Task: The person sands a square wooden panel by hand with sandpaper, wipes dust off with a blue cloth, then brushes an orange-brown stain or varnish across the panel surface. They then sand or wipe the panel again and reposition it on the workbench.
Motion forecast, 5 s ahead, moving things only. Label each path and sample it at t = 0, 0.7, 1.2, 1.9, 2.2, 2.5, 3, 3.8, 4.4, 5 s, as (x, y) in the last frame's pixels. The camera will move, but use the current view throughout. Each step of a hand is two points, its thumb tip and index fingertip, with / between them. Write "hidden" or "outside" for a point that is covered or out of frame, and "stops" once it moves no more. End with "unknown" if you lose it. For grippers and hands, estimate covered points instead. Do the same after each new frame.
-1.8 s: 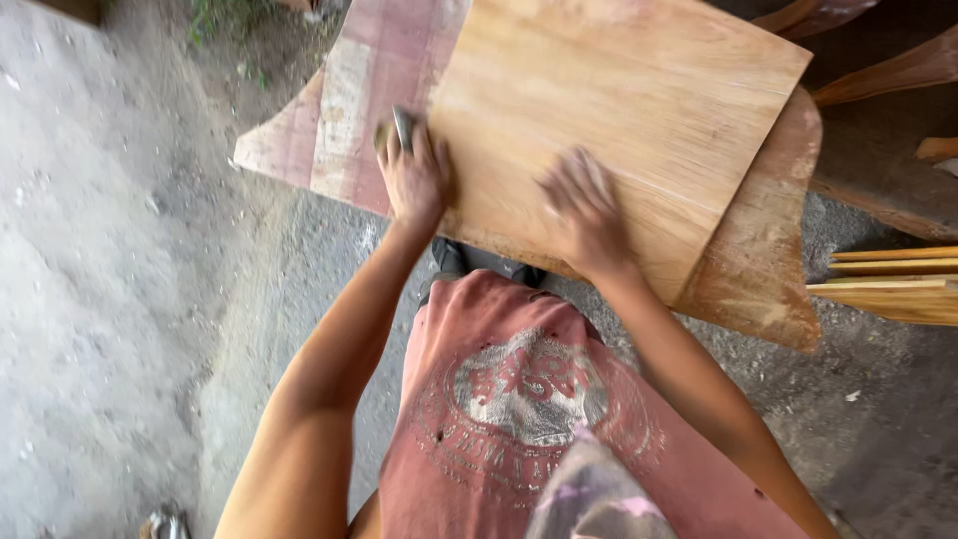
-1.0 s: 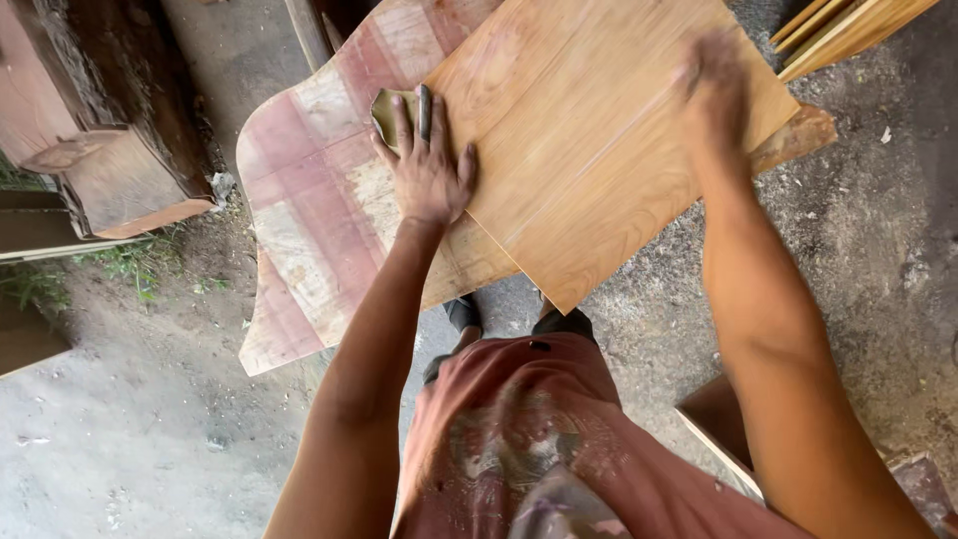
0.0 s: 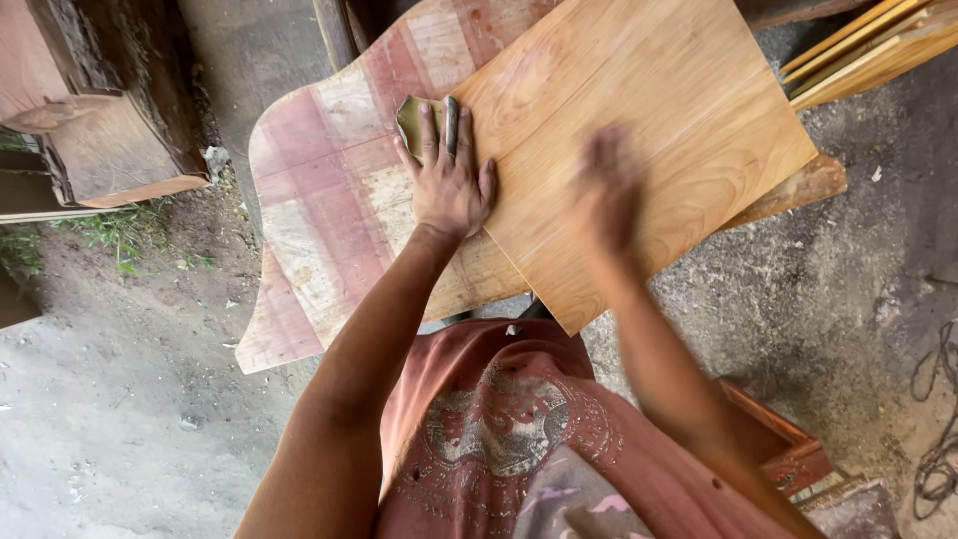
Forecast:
folded gray sandpaper with yellow backing: (425, 123) (425, 121) (428, 123) (429, 122) (431, 126) (430, 127) (422, 105) (493, 227) (523, 272) (550, 141)
maroon sandpaper with cream backing: (606, 154) (713, 48) (684, 75) (642, 41) (555, 121) (636, 29) (606, 81) (499, 268) (516, 320) (448, 227)
left hand: (491, 160)/(461, 109) (494, 159)/(461, 106) (496, 163)/(462, 112) (496, 163)/(465, 110) (493, 161)/(465, 110) (489, 162)/(463, 111) (494, 135)/(446, 79) (477, 277)/(482, 232) (487, 316)/(507, 281) (460, 250)/(462, 209)
right hand: (592, 160)/(605, 121) (680, 79)/(673, 49) (658, 91)/(675, 49) (616, 58)/(606, 35) (561, 108)/(558, 78) (616, 40)/outside (576, 96)/(579, 53) (526, 251)/(521, 240) (552, 285)/(515, 270) (559, 168)/(568, 121)

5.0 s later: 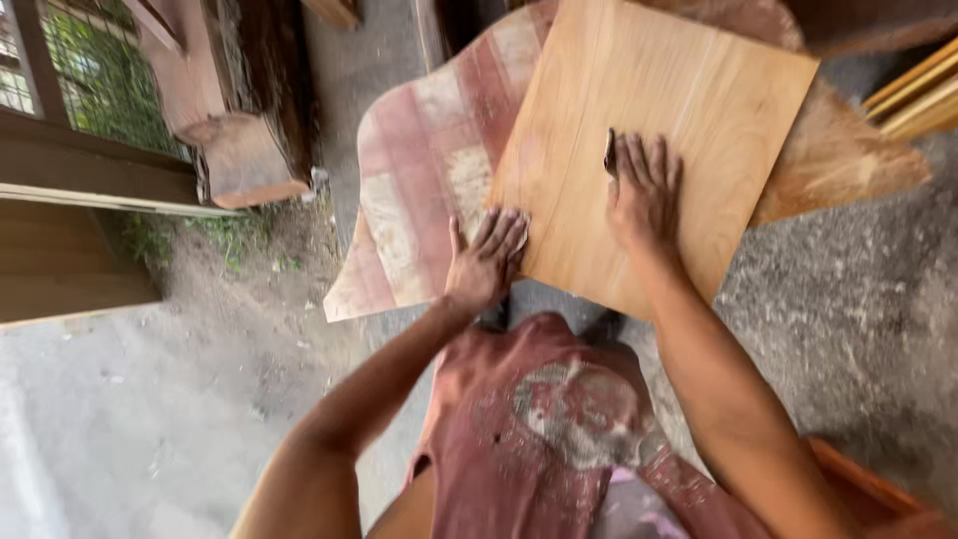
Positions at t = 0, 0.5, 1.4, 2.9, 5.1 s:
folded gray sandpaper with yellow backing: (614, 153) (601, 174) (618, 178) (626, 171) (604, 165)
maroon sandpaper with cream backing: (512, 231) (496, 202) hidden (490, 250) hidden
left hand: (522, 253)/(527, 215) (533, 193)/(535, 150) unknown
right hand: (621, 177)/(632, 133) (613, 203)/(621, 162) (619, 207)/(626, 165) (631, 199)/(638, 161) (614, 193)/(619, 149)

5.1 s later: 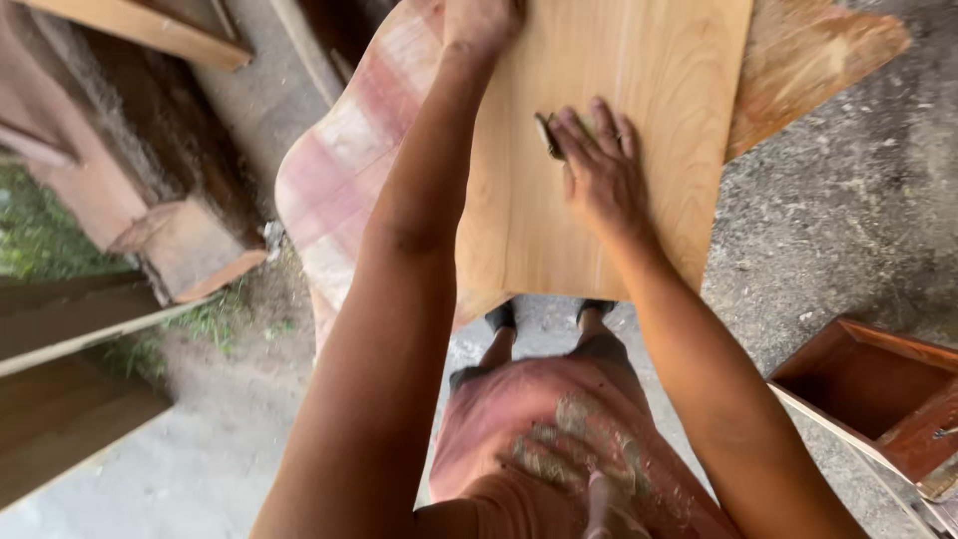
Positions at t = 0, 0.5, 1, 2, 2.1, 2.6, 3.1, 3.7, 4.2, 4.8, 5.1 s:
folded gray sandpaper with yellow backing: (551, 136) (565, 112) (589, 171) (510, 209) (503, 210) (399, 203) (409, 217) (435, 214) (470, 276) (551, 232) (575, 231)
maroon sandpaper with cream backing: hidden (432, 319) (371, 243) (493, 272) (500, 262) (591, 90) (577, 60) (492, 79) (374, 240) stops
right hand: (571, 160)/(559, 115) (567, 148)/(567, 113) (591, 183)/(593, 152) (561, 196)/(544, 183) (557, 203)/(543, 175) (584, 104)/(584, 88) (556, 78)/(527, 70) (461, 80)/(455, 73) (464, 222)/(469, 221) (590, 193)/(566, 192) (589, 217)/(599, 181)

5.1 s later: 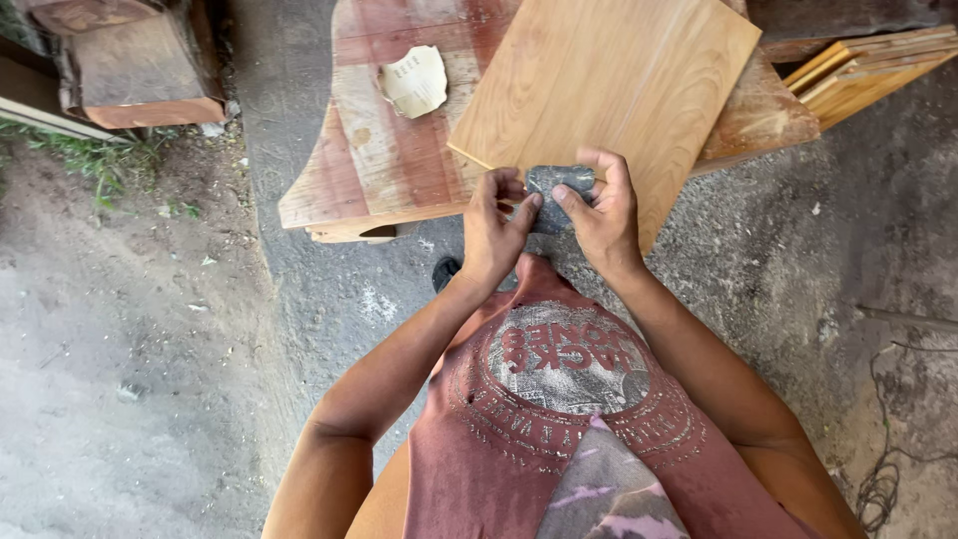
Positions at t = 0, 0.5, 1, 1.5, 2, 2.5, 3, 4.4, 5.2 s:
square wooden panel: (611, 93) (606, 93) (648, 84) stops
folded gray sandpaper with yellow backing: (557, 195) (618, 174) (709, 133) (719, 80) (731, 82) (718, 89) (753, 114) (713, 94) (590, 225)
left hand: (531, 196)/(523, 189) (518, 89)/(453, 61) (520, 73)/(480, 33) (495, 116)/(449, 77) (489, 115)/(444, 76) (499, 119)/(453, 78) (494, 107)/(452, 62) (523, 101)/(487, 55) (578, 203)/(586, 227)
right hand: (571, 189)/(590, 163) (631, 181)/(637, 172) (680, 152)/(687, 126) (672, 124)/(686, 94) (731, 86)/(737, 57) (696, 110)/(692, 78) (711, 134)/(712, 126) (676, 117)/(664, 118) (591, 235)/(609, 189)

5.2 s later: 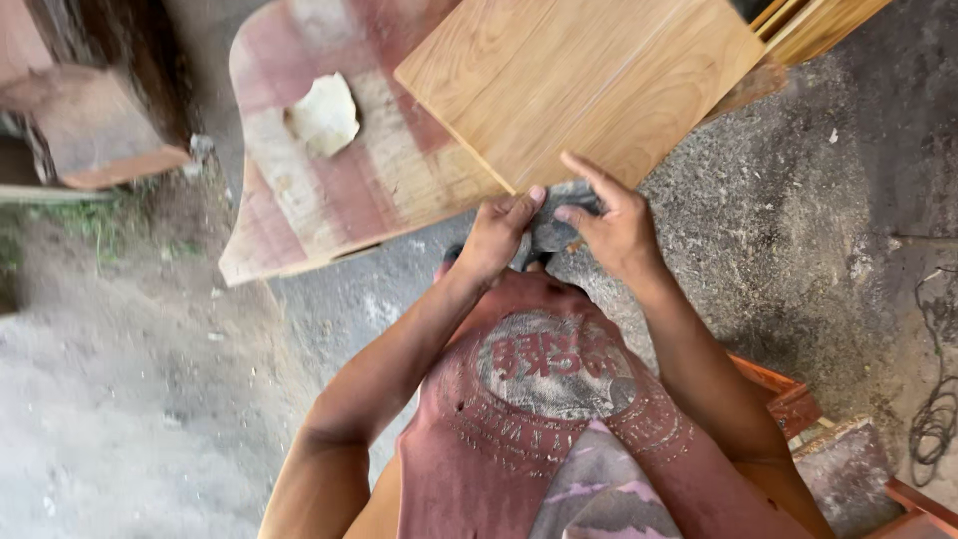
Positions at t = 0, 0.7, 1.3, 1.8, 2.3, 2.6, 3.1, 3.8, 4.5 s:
folded gray sandpaper with yellow backing: (558, 214) (544, 179) (546, 199) (549, 196) (562, 144) (704, 27) (682, 14) (515, 83) (469, 89)
left hand: (540, 195)/(556, 216) (524, 195)/(540, 170) (528, 193)/(520, 130) (532, 202)/(524, 127) (435, 118)/(408, 78) (423, 130)/(399, 90) (422, 139)/(399, 100) (420, 141)/(387, 99) (435, 144)/(387, 116)
right hand: (561, 223)/(571, 174) (572, 157)/(587, 165) (563, 175)/(542, 178) (575, 165)/(552, 164) (575, 128)/(584, 93) (629, 92)/(610, 70) (620, 71)/(614, 36) (534, 66)/(517, 41) (535, 17)/outside

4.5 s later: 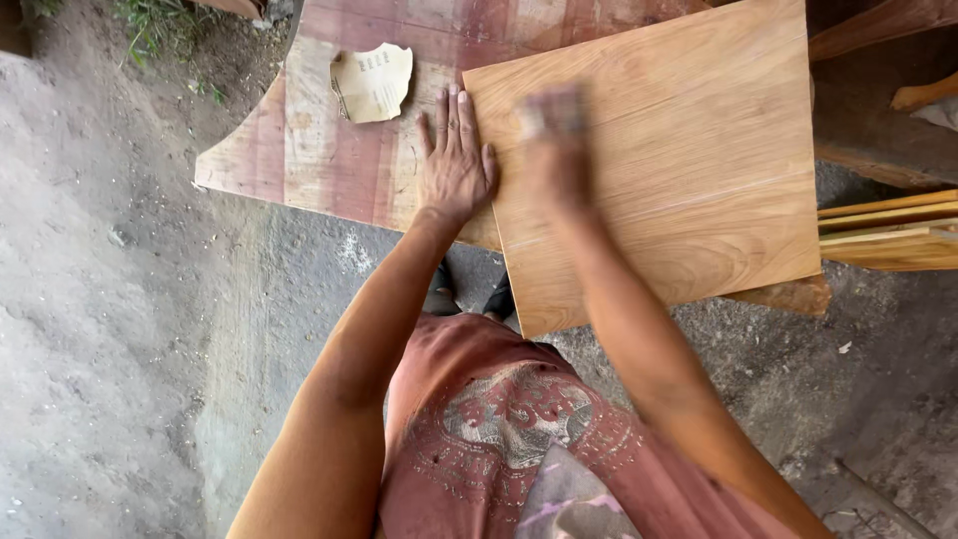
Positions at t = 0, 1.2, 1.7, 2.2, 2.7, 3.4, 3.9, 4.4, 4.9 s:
folded gray sandpaper with yellow backing: (549, 114) (733, 23) (675, 100) (748, 187) (691, 234) (800, 217) (702, 286) (614, 159) (568, 94)
left hand: (489, 144)/(460, 91) (486, 154)/(459, 102) (488, 136)/(464, 86) (425, 221)/(467, 212) (418, 207)/(466, 177) (522, 293)/(494, 264) (501, 154)/(468, 119) (506, 154)/(482, 117) (523, 159)/(483, 112)
right hand: (648, 88)/(651, 58) (671, 24)/outside (637, 108)/(654, 59) (711, 190)/(733, 155) (671, 238)/(694, 202) (764, 229)/(794, 204) (663, 272)/(675, 237) (572, 162)/(560, 127) (547, 117)/(538, 79)

